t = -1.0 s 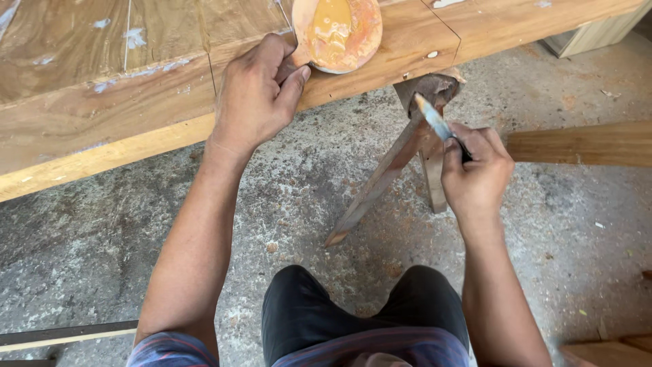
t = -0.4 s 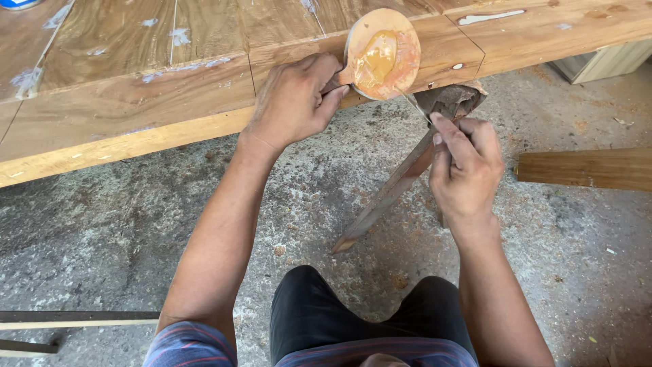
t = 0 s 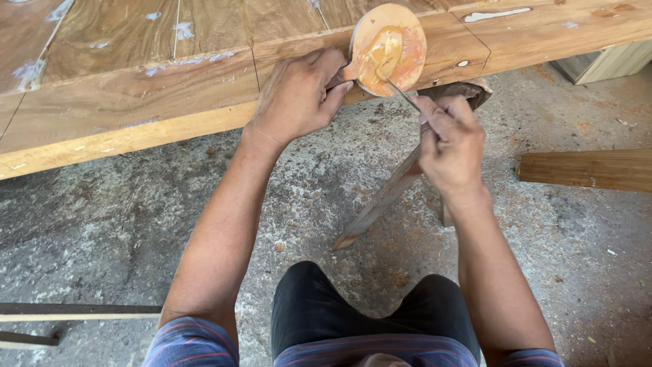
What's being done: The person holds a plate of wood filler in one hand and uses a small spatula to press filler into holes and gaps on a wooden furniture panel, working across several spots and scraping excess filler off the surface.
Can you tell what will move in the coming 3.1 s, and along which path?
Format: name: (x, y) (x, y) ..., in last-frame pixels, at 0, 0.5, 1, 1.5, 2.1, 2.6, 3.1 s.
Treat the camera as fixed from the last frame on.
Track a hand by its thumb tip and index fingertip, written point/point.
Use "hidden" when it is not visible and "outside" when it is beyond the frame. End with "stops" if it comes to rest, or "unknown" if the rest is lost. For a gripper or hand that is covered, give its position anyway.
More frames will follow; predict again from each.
round plate of wood filler: (387, 50) (372, 28) (375, 41) (376, 50) (377, 52) (378, 51) (382, 48)
small metal spatula: (412, 102) (435, 118) (426, 110) (429, 114) (426, 113) (400, 124) (398, 110)
left hand: (346, 88)/(334, 72) (335, 52)/(320, 54) (336, 63)/(319, 61) (336, 63)/(321, 62) (337, 65)/(330, 62) (341, 59)/(334, 59) (343, 60)/(327, 59)
right hand: (431, 120)/(416, 96) (433, 141)/(439, 120) (415, 126)/(434, 106) (423, 132)/(434, 110) (420, 131)/(432, 107) (403, 134)/(406, 112) (402, 128)/(400, 109)

